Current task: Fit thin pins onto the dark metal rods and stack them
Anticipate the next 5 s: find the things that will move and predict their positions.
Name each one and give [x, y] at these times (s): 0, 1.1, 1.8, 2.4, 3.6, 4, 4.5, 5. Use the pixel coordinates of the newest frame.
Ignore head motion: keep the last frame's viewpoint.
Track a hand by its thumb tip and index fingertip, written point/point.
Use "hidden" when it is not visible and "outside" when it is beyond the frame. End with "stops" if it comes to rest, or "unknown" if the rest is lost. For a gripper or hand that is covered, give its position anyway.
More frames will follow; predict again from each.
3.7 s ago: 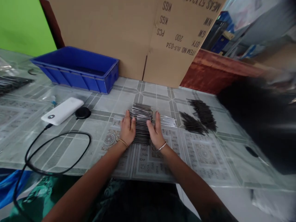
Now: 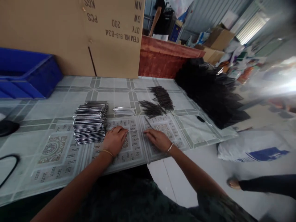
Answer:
dark metal rod: [147, 133] [145, 128] [136, 129] [83, 122] hidden hidden hidden hidden
dark metal rod: [149, 123] [149, 123] [149, 123] [149, 123] [135, 120] hidden hidden hidden
left hand: [126, 133]/[127, 132] [126, 133]/[128, 131] [126, 129]/[125, 123] [68, 124]/[58, 113] [87, 117]/[73, 104] [68, 118]/[73, 113] [75, 119]/[72, 112] [73, 120]/[61, 109]
right hand: [147, 134]/[143, 133] [141, 129]/[139, 128] [132, 131]/[131, 129] [81, 124]/[83, 123] [134, 124]/[131, 119] [94, 136]/[102, 119] [98, 136]/[104, 117] [124, 123]/[123, 122]

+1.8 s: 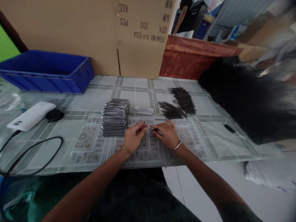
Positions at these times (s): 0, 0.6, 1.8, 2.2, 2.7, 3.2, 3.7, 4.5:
dark metal rod: [155, 129] [110, 117] hidden hidden hidden hidden hidden hidden
left hand: [147, 128]/[146, 122] [101, 118]/[93, 107] [116, 113]/[106, 100] [100, 112]/[102, 108] [105, 114]/[102, 107] [104, 114]/[96, 104] [141, 127]/[143, 126] [143, 127]/[143, 126]
right hand: [152, 131]/[151, 129] [109, 118]/[110, 117] [154, 124]/[152, 119] [118, 131]/[125, 115] [121, 131]/[126, 114] [143, 122]/[142, 121] [160, 122]/[157, 119] [158, 125]/[155, 123]

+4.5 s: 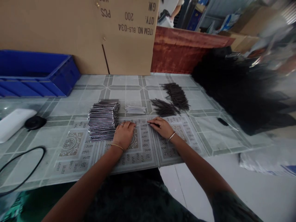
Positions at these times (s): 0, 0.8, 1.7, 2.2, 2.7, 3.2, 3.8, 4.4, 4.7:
dark metal rod: [154, 124] [153, 124] [119, 126] [90, 121] hidden hidden hidden hidden hidden
thin silver pin: [140, 124] [140, 124] [115, 125] hidden hidden hidden hidden hidden hidden
dark metal rod: hidden hidden hidden hidden hidden hidden hidden [170, 105] [171, 97]
thin silver pin: hidden hidden hidden hidden [128, 120] [141, 118] [137, 128] stops
left hand: [134, 128]/[135, 126] [133, 129]/[136, 126] [115, 128]/[114, 118] [94, 128]/[90, 117] [116, 133]/[116, 119] [132, 122]/[134, 122] [131, 132]/[131, 131] stops
right hand: [150, 124]/[147, 122] [150, 125]/[146, 123] [120, 126]/[120, 126] [92, 124]/[92, 120] [135, 128]/[133, 121] [163, 120]/[160, 116] [153, 122]/[150, 121] [168, 106]/[165, 104] [170, 95]/[168, 95]

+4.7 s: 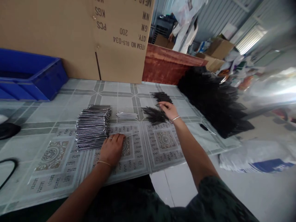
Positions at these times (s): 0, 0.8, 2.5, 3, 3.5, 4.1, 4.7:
dark metal rod: [161, 105] [145, 133] hidden [84, 128] hidden hidden hidden
right hand: [160, 103]/[159, 104] [142, 134]/[139, 132] unknown

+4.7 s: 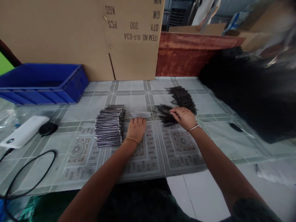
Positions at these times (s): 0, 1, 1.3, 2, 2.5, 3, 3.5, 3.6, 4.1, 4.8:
dark metal rod: hidden hidden [180, 132] [176, 147] [164, 137] [162, 137] [161, 138] [162, 138] [160, 139] [128, 138]
left hand: [143, 123]/[144, 122] [142, 141]/[144, 138] [144, 141]/[144, 139] [144, 141]/[144, 139] [145, 140]/[145, 139] [145, 140]/[145, 139] [144, 140]/[145, 139] [144, 140]/[145, 139] [145, 140]/[147, 139] [112, 140]/[104, 124]
right hand: [169, 115]/[168, 115] [180, 99]/[180, 99] [177, 102]/[177, 99] [175, 150]/[173, 145] [159, 139]/[157, 137] [157, 139]/[155, 137] [157, 139]/[155, 138] [157, 139]/[155, 137] [155, 141]/[153, 139] [116, 140]/[117, 139]

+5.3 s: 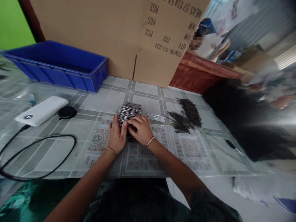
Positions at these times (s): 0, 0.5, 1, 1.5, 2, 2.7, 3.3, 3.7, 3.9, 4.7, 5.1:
dark metal rod: hidden hidden hidden hidden [179, 124] [177, 138] [171, 139] [157, 135] [140, 128] hidden hidden
thin silver pin: hidden [169, 124] [162, 124] [162, 135] [162, 135] [163, 136] [163, 137] [151, 131] hidden hidden hidden
left hand: [126, 125]/[119, 115] [146, 131]/[149, 120] [155, 127]/[154, 127] [156, 138]/[156, 136] [157, 137]/[156, 136] [158, 138]/[157, 136] [159, 140]/[161, 138] [153, 134]/[149, 125] [139, 132]/[133, 119] [146, 135]/[143, 120] [156, 132]/[155, 125]
right hand: [129, 126]/[127, 123] [176, 130]/[172, 127] [178, 127]/[175, 126] [173, 116]/[171, 115] [182, 125]/[177, 122] [173, 138]/[169, 135] [168, 140]/[166, 136] [153, 136]/[152, 135] [137, 129]/[135, 128] [164, 126]/[161, 120] [176, 133]/[171, 128]

